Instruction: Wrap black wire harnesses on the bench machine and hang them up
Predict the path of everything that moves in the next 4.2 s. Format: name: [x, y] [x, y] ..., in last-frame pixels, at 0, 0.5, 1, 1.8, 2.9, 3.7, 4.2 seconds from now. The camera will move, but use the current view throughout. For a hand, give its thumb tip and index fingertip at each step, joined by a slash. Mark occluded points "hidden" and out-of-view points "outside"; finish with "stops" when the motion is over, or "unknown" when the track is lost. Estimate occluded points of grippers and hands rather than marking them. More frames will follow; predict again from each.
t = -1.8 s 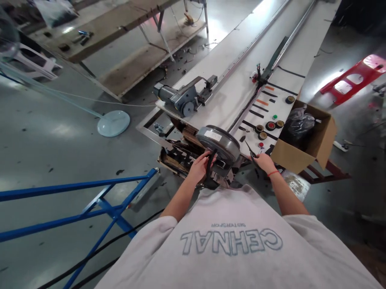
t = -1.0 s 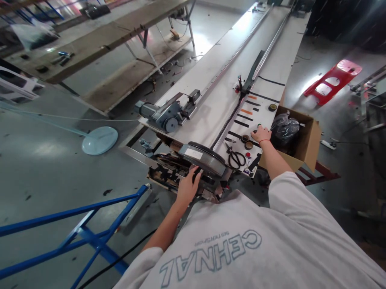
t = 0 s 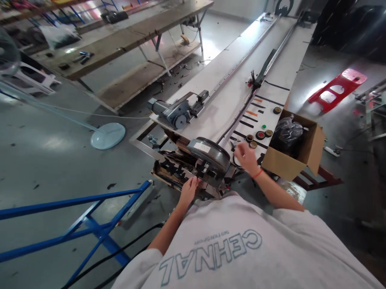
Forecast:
black wire harness: [235, 123] [227, 125] [229, 125] [230, 125] [230, 120] [228, 124] [228, 127]
left hand: [197, 176]/[199, 184] [191, 168]/[194, 175] [199, 173]/[201, 176] [196, 195]/[196, 197] [199, 179]/[200, 185] [186, 198]/[187, 203] [195, 179]/[197, 180]
right hand: [237, 151]/[235, 147] [202, 166]/[201, 167] [198, 167]/[193, 159] [253, 151]/[263, 156] stops

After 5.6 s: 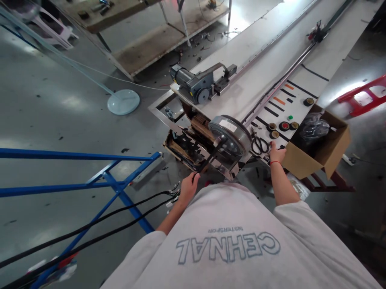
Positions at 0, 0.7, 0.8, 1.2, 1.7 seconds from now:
black wire harness: [256, 107] [259, 106] [259, 106] [261, 103] [265, 99]
left hand: [198, 174]/[200, 178] [212, 155]/[214, 162] [211, 153]/[214, 162] [210, 150]/[215, 156] [207, 139]/[207, 139]

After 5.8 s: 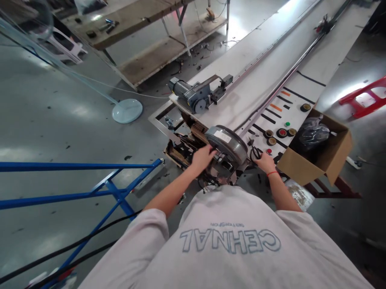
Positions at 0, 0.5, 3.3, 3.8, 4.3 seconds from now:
black scissors: [255, 152] [211, 170] [254, 154] [254, 154] hidden
black wire harness: [267, 100] [262, 97] [203, 174] [179, 189] outside
dark gray sliding clamp carriage: [335, 17] [335, 17] [251, 112] hidden hidden
left hand: [216, 152]/[212, 151] [207, 146]/[206, 146] [195, 176]/[194, 192] [181, 177]/[189, 190] unknown
right hand: [257, 162]/[259, 159] [206, 163]/[209, 180] [239, 109]/[240, 107] unknown

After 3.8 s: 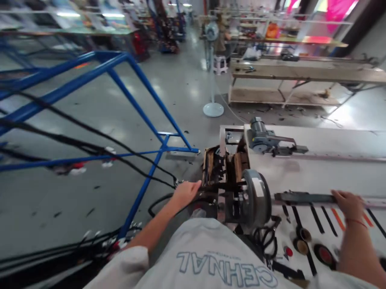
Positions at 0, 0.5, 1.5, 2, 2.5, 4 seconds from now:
black wire harness: [193, 191] [119, 167] [51, 87] [25, 55] [25, 55] hidden
bunch of black wire harnesses: hidden hidden hidden hidden [0, 145] [135, 146]
left hand: [201, 183]/[195, 198] [46, 132]/[91, 147] outside unknown

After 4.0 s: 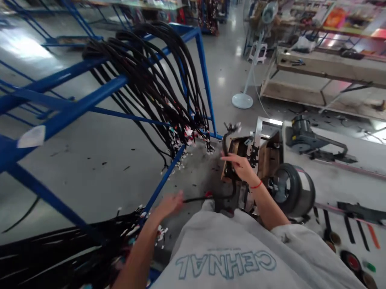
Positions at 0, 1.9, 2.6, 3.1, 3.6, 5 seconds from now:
black wire harness: [214, 197] [266, 176] [261, 180] [261, 177] [261, 181] hidden
dark gray sliding clamp carriage: [361, 213] [361, 213] [361, 213] [361, 213] [361, 213] outside
left hand: [197, 182]/[196, 192] [262, 173]/[259, 177] [257, 180]/[253, 183] [258, 175]/[254, 178] [256, 179]/[253, 182] unknown
right hand: [233, 164]/[220, 159] [269, 180]/[277, 183] [280, 175]/[272, 179] [262, 184]/[270, 187] [273, 184]/[268, 186] [370, 194]/[369, 198]

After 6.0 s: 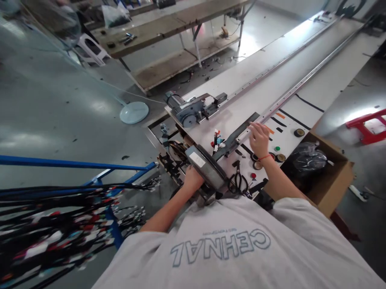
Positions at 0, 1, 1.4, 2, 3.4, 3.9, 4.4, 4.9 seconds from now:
black wire harness: [213, 157] [173, 201] [182, 192] [195, 178] [193, 182] [185, 190] [171, 199] [173, 197]
left hand: [204, 172]/[203, 168] [159, 224]/[154, 230] unknown
right hand: [253, 134]/[250, 132] [268, 152]/[276, 150] [240, 176]/[238, 169] [256, 172]/[268, 181] stops

